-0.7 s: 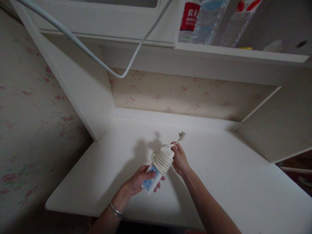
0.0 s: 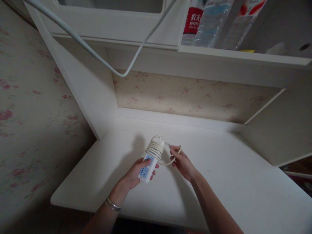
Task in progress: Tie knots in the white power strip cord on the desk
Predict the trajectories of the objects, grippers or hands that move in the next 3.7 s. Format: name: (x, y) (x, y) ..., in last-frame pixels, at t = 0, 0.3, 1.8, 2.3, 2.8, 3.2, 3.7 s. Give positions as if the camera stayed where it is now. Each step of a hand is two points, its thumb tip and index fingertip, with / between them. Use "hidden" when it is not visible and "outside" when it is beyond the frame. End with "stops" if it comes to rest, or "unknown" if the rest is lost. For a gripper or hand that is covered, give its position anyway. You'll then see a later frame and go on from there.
white power strip with cord: (152, 159) (154, 173) (146, 164) (149, 167) (143, 157) (153, 174) (140, 164)
left hand: (151, 161)/(155, 164) (152, 177)/(156, 174) (147, 163)/(150, 163) (148, 170)/(152, 167) (143, 156)/(146, 156) (151, 175)/(155, 172) (139, 162)/(143, 163)
right hand: (173, 149)/(172, 149) (175, 143)/(173, 147) (183, 147)/(178, 147) (170, 152)/(166, 157) (180, 148)/(179, 146) (154, 155)/(148, 161) (166, 149)/(169, 150)

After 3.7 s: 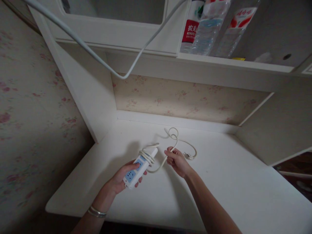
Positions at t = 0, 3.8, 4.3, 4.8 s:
white power strip with cord: (141, 166) (102, 152) (102, 152) (104, 152)
left hand: (140, 165)/(144, 165) (129, 149)/(129, 142) (147, 146)/(147, 138) (166, 153)/(165, 144)

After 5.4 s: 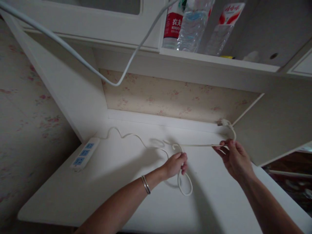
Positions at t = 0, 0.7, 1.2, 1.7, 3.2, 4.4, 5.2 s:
white power strip with cord: (84, 154) (85, 154) (84, 154) (80, 156) (86, 145) (86, 157) (85, 159)
left hand: (188, 152)/(186, 162) (192, 141)/(191, 145) (187, 152)/(191, 145) (162, 188)/(169, 167) (107, 128)/(106, 127) (117, 147)/(119, 157) (125, 152)/(124, 159)

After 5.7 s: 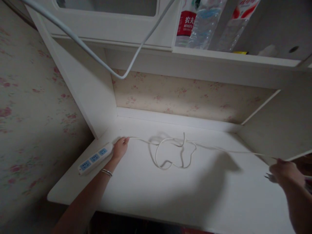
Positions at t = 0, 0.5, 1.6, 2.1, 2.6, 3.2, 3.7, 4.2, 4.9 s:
left hand: (129, 139)/(129, 143) (135, 145)/(140, 141) (138, 131)/(135, 138) (136, 131)/(136, 136) (148, 142)/(146, 147) (150, 148)/(150, 153) (151, 151)/(150, 151) (165, 165)/(164, 155) (183, 160)/(186, 151)

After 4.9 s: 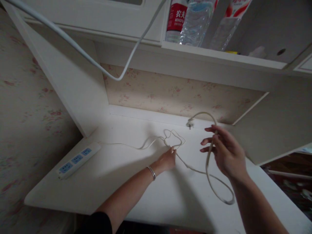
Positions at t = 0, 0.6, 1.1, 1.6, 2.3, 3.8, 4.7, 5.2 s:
white power strip with cord: (78, 159) (73, 160) (71, 161) (75, 160) (82, 159) (78, 161) (77, 161) (72, 160)
left hand: (174, 160)/(177, 151) (133, 145)/(138, 143) (128, 143)/(130, 144) (113, 142)/(113, 143) (123, 151)/(125, 153) (122, 141)/(123, 142) (143, 142)/(142, 145) (129, 133)/(128, 138)
right hand: (214, 137)/(211, 128) (140, 149)/(139, 146) (127, 154)/(125, 150) (137, 144)/(137, 149) (130, 140)/(132, 138) (213, 154)/(213, 154) (179, 146)/(179, 149) unknown

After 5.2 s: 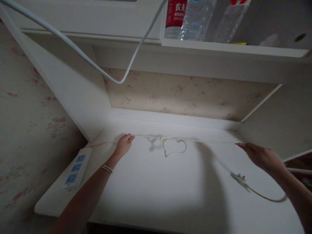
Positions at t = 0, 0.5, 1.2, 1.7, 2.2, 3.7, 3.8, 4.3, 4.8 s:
white power strip with cord: (77, 169) (77, 169) (73, 172) (78, 172) (84, 171) (89, 171) (93, 169) (100, 169) (100, 169)
left hand: (133, 138)/(132, 142) (134, 136)/(132, 140) (145, 152)/(144, 156) (154, 160)/(152, 166) (161, 163)/(162, 165) (128, 155)/(130, 155) (131, 152)/(133, 152) (138, 151)/(139, 154) (132, 150)/(139, 156)

